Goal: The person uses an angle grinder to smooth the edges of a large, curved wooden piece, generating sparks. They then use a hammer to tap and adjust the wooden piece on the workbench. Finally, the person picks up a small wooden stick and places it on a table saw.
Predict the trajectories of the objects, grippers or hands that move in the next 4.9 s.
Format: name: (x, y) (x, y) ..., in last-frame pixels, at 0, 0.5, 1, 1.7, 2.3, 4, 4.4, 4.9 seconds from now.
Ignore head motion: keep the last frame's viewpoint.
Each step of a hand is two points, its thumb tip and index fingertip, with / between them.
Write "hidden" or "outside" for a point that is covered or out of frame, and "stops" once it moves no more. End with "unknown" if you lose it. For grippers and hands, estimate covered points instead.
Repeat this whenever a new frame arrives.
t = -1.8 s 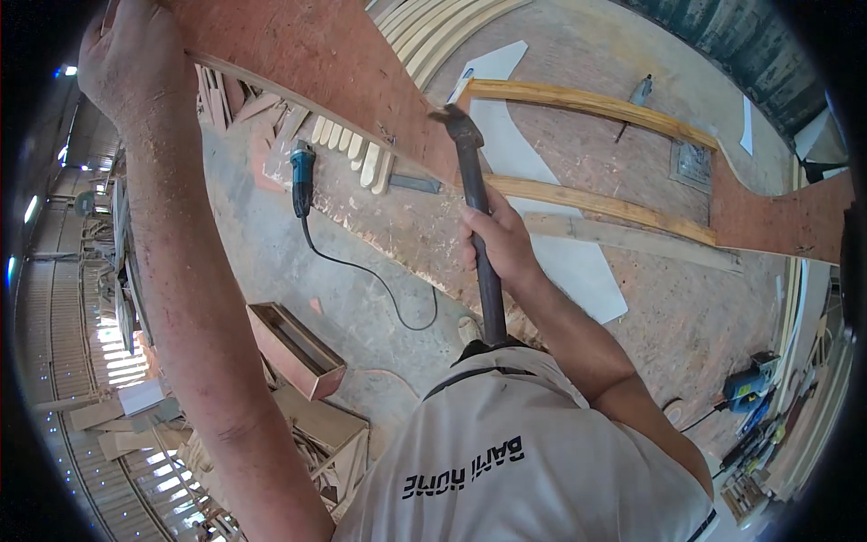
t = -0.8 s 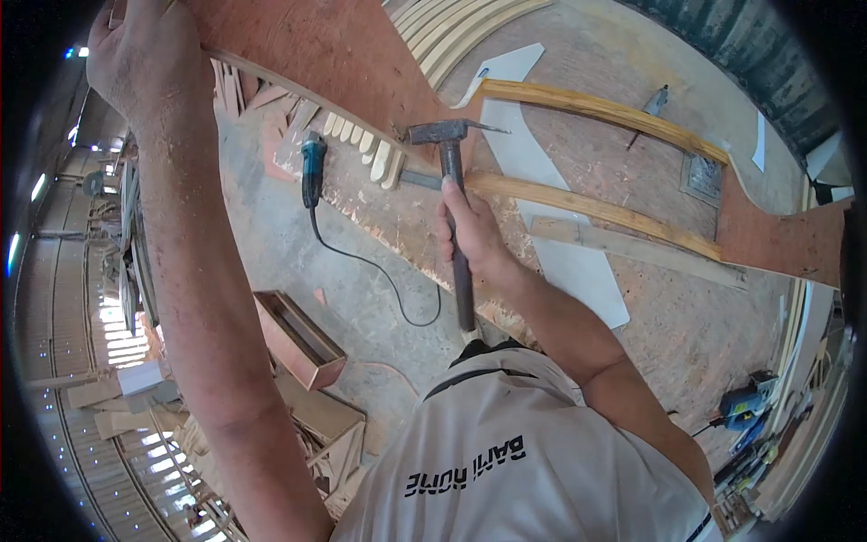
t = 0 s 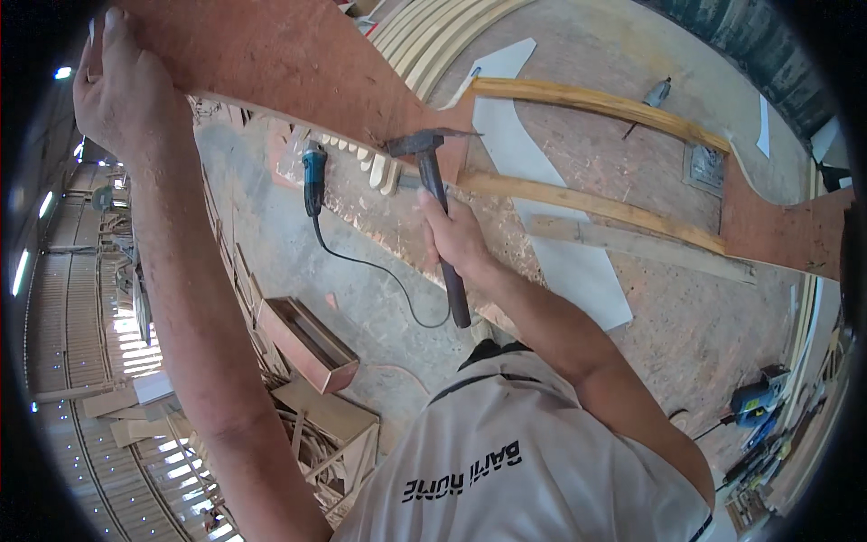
claw hammer: (436, 203) (450, 178) (647, 273) (796, 340) (832, 345) (806, 325) (751, 350) (726, 367)
curved plywood frame with two rails: (583, 202) (616, 205) (647, 215) (652, 190) (652, 186) hidden (633, 195) (606, 207)
right hand: (425, 189)/(425, 220) (422, 183)/(419, 213) (634, 293)/(643, 280) (783, 331)/(799, 321) (820, 349)/(833, 344) (789, 320)/(800, 317) (744, 339)/(743, 351) (728, 349)/(725, 354)

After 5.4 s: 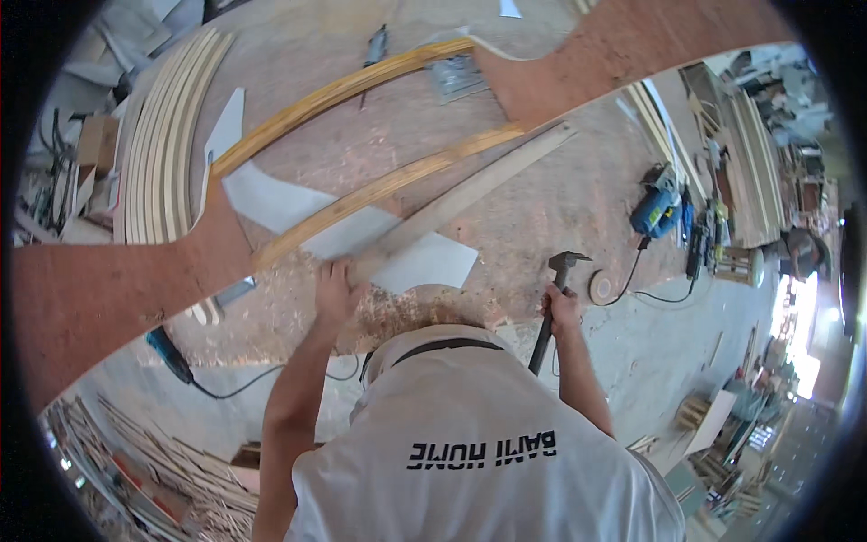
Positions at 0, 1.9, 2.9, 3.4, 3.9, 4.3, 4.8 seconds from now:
claw hammer: (554, 298) (548, 205) (510, 198) (513, 189) (515, 257) (531, 246) (531, 206)
curved plywood frame with two rails: (379, 188) hidden hidden hidden (192, 231) (172, 254) (229, 279)
pale wooden plank: (458, 199) (456, 262) stops
right hand: (548, 283)/(549, 290) (569, 175)/(569, 171) (508, 197)/(513, 179) (508, 180)/(516, 161) (523, 245)/(530, 229) (520, 242)/(519, 234) (525, 203)/(530, 187)

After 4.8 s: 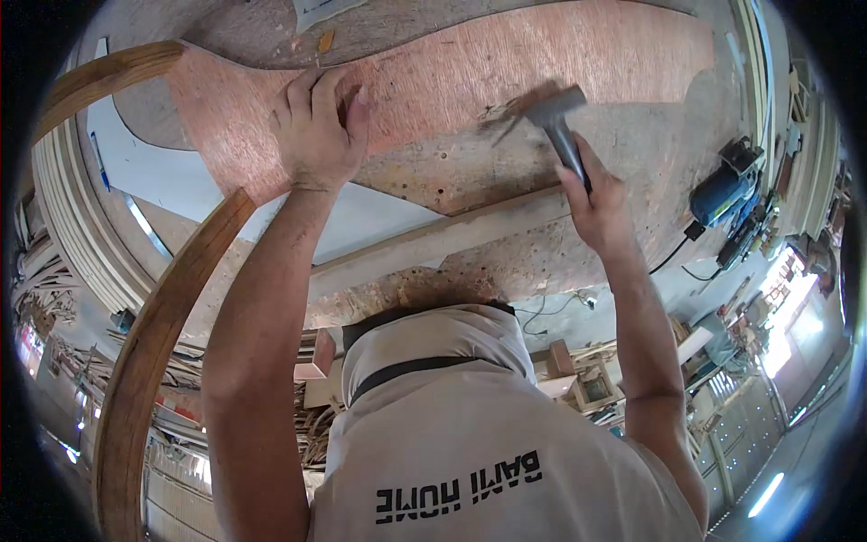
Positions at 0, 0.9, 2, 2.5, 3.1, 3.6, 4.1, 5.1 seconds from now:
claw hammer: (569, 156) (579, 165) (525, 157) (592, 189) (664, 175) stops
curved plywood frame with two rails: (152, 325) (150, 326) (140, 338) (110, 337) hidden hidden (89, 331) (89, 331)
pale wooden plank: (447, 237) (447, 237) (447, 237) (447, 237) (447, 237) (447, 237) (447, 237) (325, 262)
left hand: (363, 95)/(341, 66) (363, 92)/(345, 65) (362, 93)/(343, 71) (320, 159)/(309, 138) (139, 261)/(121, 251) (80, 251)/(66, 249) (136, 283)/(122, 277) (389, 359)/(391, 353)
right hand: (562, 162)/(575, 128) (583, 180)/(559, 168) (530, 184)/(535, 171) (580, 197)/(579, 191) (557, 225)/(584, 212) (516, 289)/(524, 278) (480, 277)/(484, 261) (492, 252)/(488, 225)

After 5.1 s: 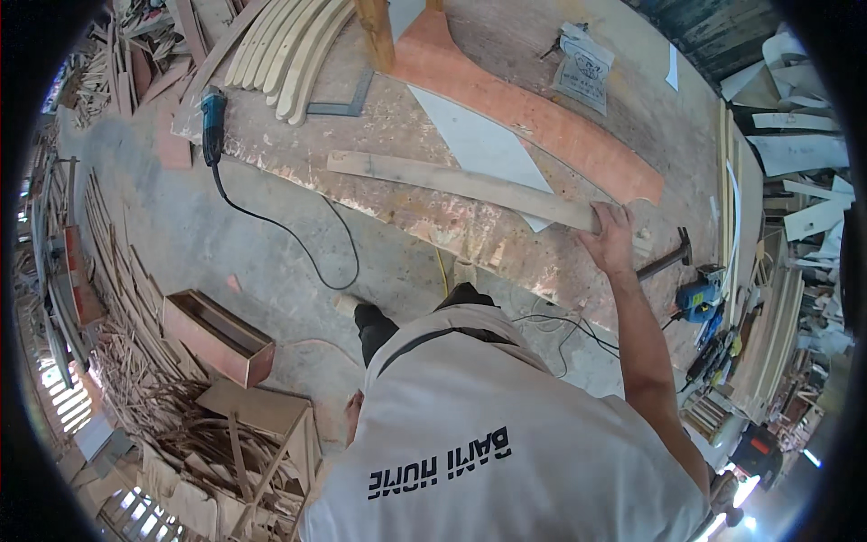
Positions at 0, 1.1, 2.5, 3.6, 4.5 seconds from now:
pale wooden plank: (474, 186) (152, 295) (95, 219) (59, 140) (53, 148)
left hand: (353, 388)/(355, 386) (136, 318)/(144, 302) (91, 220)/(92, 225) (55, 141)/(55, 144) (49, 144)/(49, 150)
right hand: (580, 234)/(592, 203) (153, 255)/(144, 241) (78, 138)/(81, 134) (72, 103)/(74, 101) unknown

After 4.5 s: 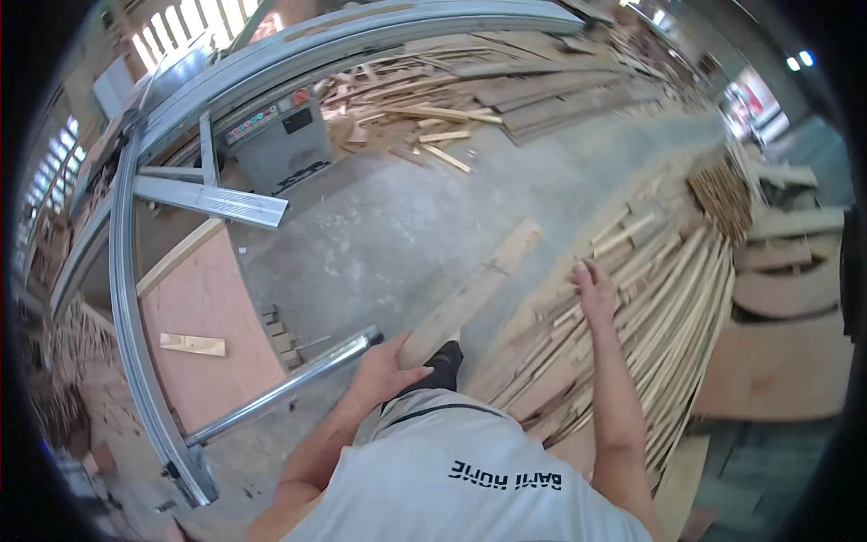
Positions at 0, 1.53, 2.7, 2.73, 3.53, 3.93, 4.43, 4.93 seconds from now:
pale wooden plank: (467, 298) (233, 160) (202, 166) stops
grey metal fence stop with black knob: hidden (149, 89) (126, 120) (126, 120) (129, 124) (125, 148) (108, 150) (110, 176)
left hand: (428, 370)/(414, 333) (206, 231)/(209, 236) (135, 139)/(129, 143) (135, 139)/(129, 144) (131, 135)/(122, 147) (127, 181)/(118, 193) (145, 231)/(146, 244) (146, 227)/(149, 243)
right hand: (580, 274)/(576, 273) (224, 111)/(226, 118) (143, 132)/(141, 139) (143, 132)/(141, 138) (136, 131)/(137, 136) (136, 159)/(132, 165) (127, 196)/(128, 200) (139, 203)/(134, 215)

